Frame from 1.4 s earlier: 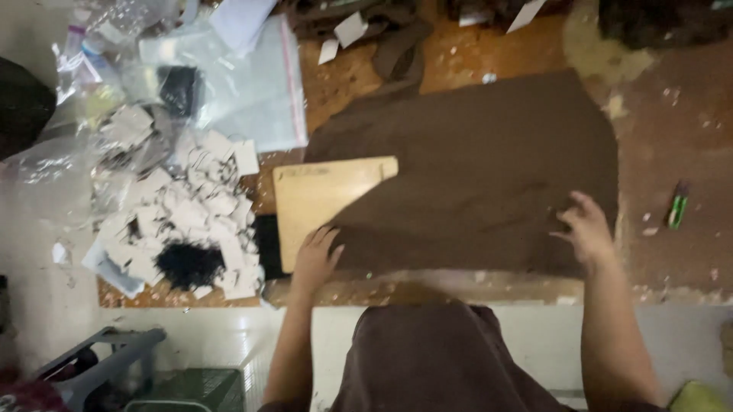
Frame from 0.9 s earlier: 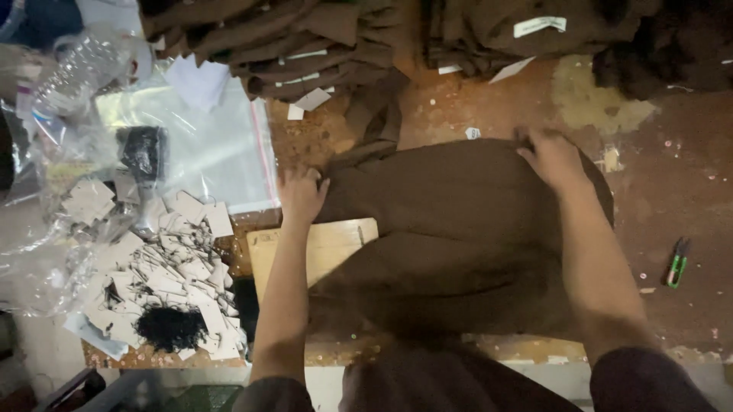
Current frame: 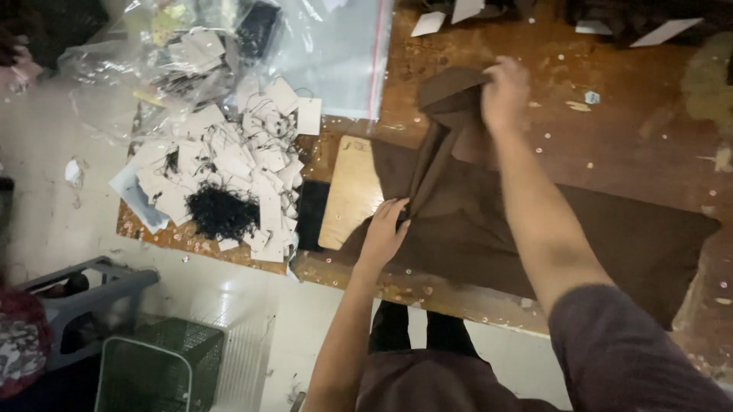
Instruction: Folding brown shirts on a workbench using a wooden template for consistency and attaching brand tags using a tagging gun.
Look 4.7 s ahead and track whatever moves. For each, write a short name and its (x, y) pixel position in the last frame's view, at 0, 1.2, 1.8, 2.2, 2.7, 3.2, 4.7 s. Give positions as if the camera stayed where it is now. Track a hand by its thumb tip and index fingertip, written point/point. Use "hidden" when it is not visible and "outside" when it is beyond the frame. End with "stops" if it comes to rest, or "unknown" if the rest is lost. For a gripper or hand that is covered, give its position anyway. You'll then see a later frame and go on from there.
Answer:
brown long-sleeved shirt: (493, 235) (528, 271) (537, 267) (525, 249) (522, 251) (531, 250) (460, 236)
wooden folding board: (353, 192) (353, 192) (353, 192) (353, 192) (358, 177) (296, 181) (653, 161)
left hand: (406, 220)/(406, 198) (484, 225)/(491, 208) (470, 210)/(469, 180) (381, 214)/(369, 202) (362, 203)/(334, 185) (239, 194)/(219, 178) (475, 264)/(452, 238)
right hand: (499, 87)/(492, 77) (573, 299)/(607, 263) (603, 289)/(607, 253) (496, 264)/(500, 249) (435, 272)/(451, 248) (426, 274)/(441, 244) (500, 270)/(495, 246)

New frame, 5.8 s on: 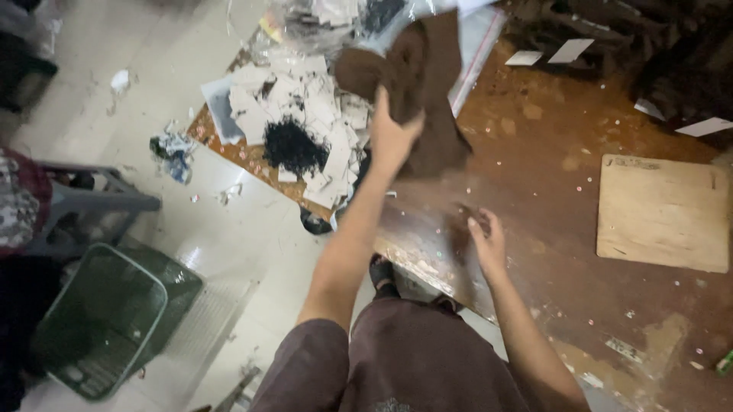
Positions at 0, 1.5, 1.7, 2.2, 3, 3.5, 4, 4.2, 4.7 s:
brown long-sleeved shirt: (418, 97) hidden hidden hidden outside stops
brown long-sleeved shirt: hidden outside outside outside outside (612, 397) (568, 236) (525, 203) (548, 225)
left hand: (423, 116)/(381, 87) outside outside outside outside (530, 396)/(509, 403) (393, 242)/(380, 231) (419, 199)/(421, 182) (518, 156)/(522, 139)
right hand: (471, 218)/(480, 209) outside outside outside outside/(415, 403) outside (531, 152)/(547, 128) (537, 201)/(556, 181) (673, 247)/(690, 254)

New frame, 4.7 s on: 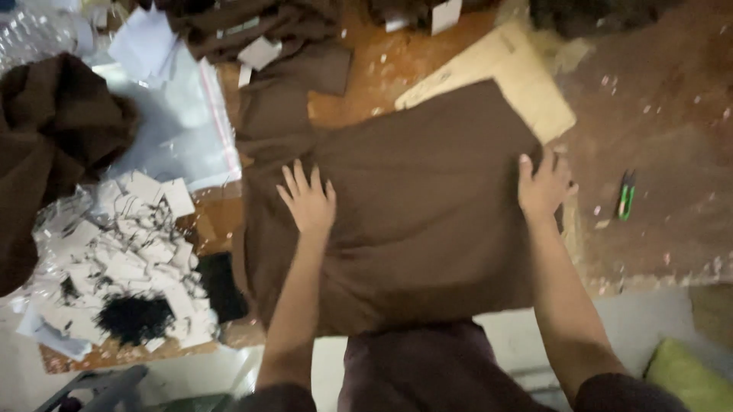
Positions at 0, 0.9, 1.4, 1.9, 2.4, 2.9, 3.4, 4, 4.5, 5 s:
brown long-sleeved shirt: (412, 212) (399, 215) (394, 241) (394, 241) (410, 281) (413, 239) (395, 235) (418, 214) (411, 199) (408, 196)
wooden folding board: (504, 74) (631, 151) (294, 256) (279, 233) stops
left hand: (334, 180)/(325, 162) (348, 275)/(339, 261) (229, 326)/(229, 313) (242, 356)/(227, 343) (283, 385)/(274, 368) (248, 331)/(232, 319) (299, 330)/(291, 311) (313, 279)/(314, 272) (287, 271)/(286, 259) (270, 151)/(261, 150)
right hand: (525, 155)/(547, 146) (657, 200)/(659, 202) (356, 282)/(362, 270) (476, 336)/(488, 332) (488, 347)/(488, 328) (456, 296)/(472, 277) (340, 355)/(324, 337) (350, 275)/(336, 235) (504, 222)/(483, 189) (445, 107)/(445, 88)

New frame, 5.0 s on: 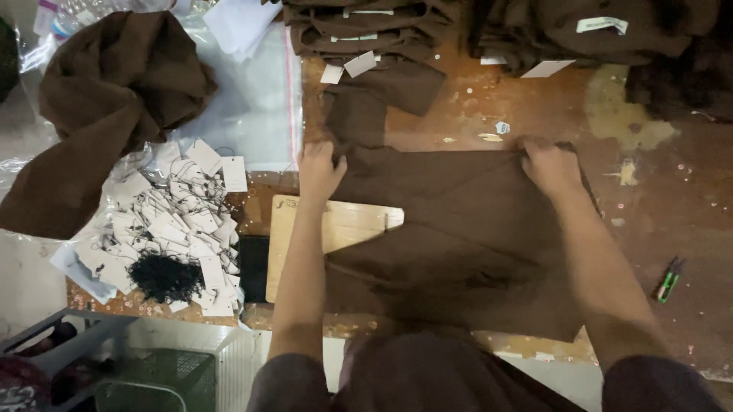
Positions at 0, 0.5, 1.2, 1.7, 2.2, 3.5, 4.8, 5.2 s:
brown long-sleeved shirt: (458, 235) (440, 272) (431, 280) (428, 279) (435, 278) (406, 259) (353, 245) (373, 270)
wooden folding board: (332, 229) (332, 229) (332, 229) (332, 229) (332, 229) (332, 229) (332, 229) (437, 323)
left hand: (341, 161)/(332, 157) (326, 276)/(321, 266) (332, 287)/(331, 291) (328, 298)/(324, 276) (403, 297)/(398, 273) (487, 321)/(472, 311) (303, 300)/(297, 302) (350, 366)/(354, 366)
right hand: (521, 162)/(526, 144) (496, 263)/(504, 259) (445, 345)/(450, 349) (343, 232)/(350, 212) (415, 249)/(415, 226) (534, 252)/(527, 234) (348, 217)/(349, 192) (403, 229)/(397, 233)

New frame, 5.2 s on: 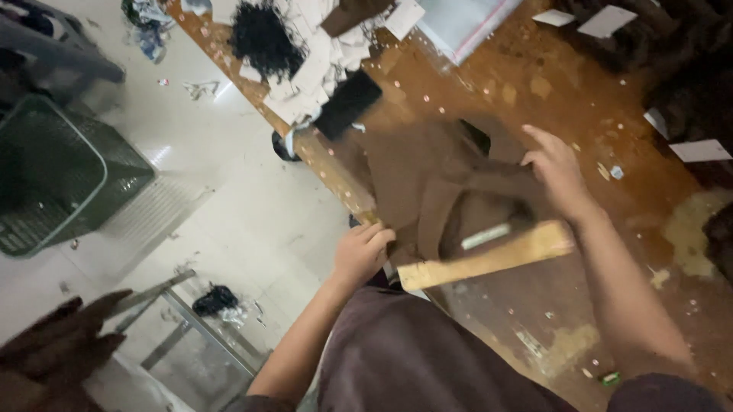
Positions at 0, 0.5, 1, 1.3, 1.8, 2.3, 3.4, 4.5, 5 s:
brown long-sleeved shirt: (447, 189) (460, 206) (473, 203) (468, 195) (467, 153) (455, 139) (480, 184) (463, 176) (471, 184)
wooden folding board: (487, 259) (476, 252) (519, 272) (515, 271) (529, 318) stops
white paper hang tag: hidden hidden hidden hidden hidden hidden (451, 237) (505, 272) (475, 267)
left hand: (385, 237)/(392, 238) (411, 246)/(398, 233) (426, 239)/(419, 235) (429, 223)/(418, 218) (413, 159)/(409, 152) (421, 11)/outside (459, 239)/(458, 229) (447, 242)/(449, 234) (457, 245)/(460, 243)
right hand: (536, 164)/(524, 165) (493, 257)/(492, 255) (574, 340)/(574, 341) (525, 292)/(540, 309) (498, 213)/(527, 211) (452, 154)/(485, 147) (455, 263)/(451, 268) (473, 257)/(474, 252) (448, 246)/(447, 242)

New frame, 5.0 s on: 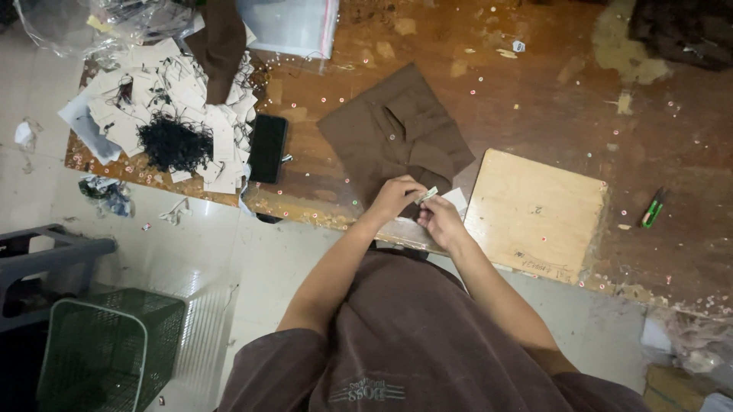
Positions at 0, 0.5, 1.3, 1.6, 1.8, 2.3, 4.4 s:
brown long-sleeved shirt: (395, 137) (400, 138) (400, 138) (400, 138) (400, 138) (400, 138) outside
white paper hang tag: (454, 200) (448, 205) (440, 213) (437, 211) (436, 213) (435, 211) outside
left hand: (423, 193)/(425, 190) (402, 162)/(402, 165) (431, 186)/(429, 156) (430, 187)/(430, 156) (430, 184)/(433, 156) (430, 184)/(431, 153) outside
right hand: (424, 199)/(421, 196) (444, 214)/(441, 210) (437, 184)/(434, 184) (433, 182)/(431, 183) (434, 181)/(432, 182) (433, 179)/(431, 180) outside

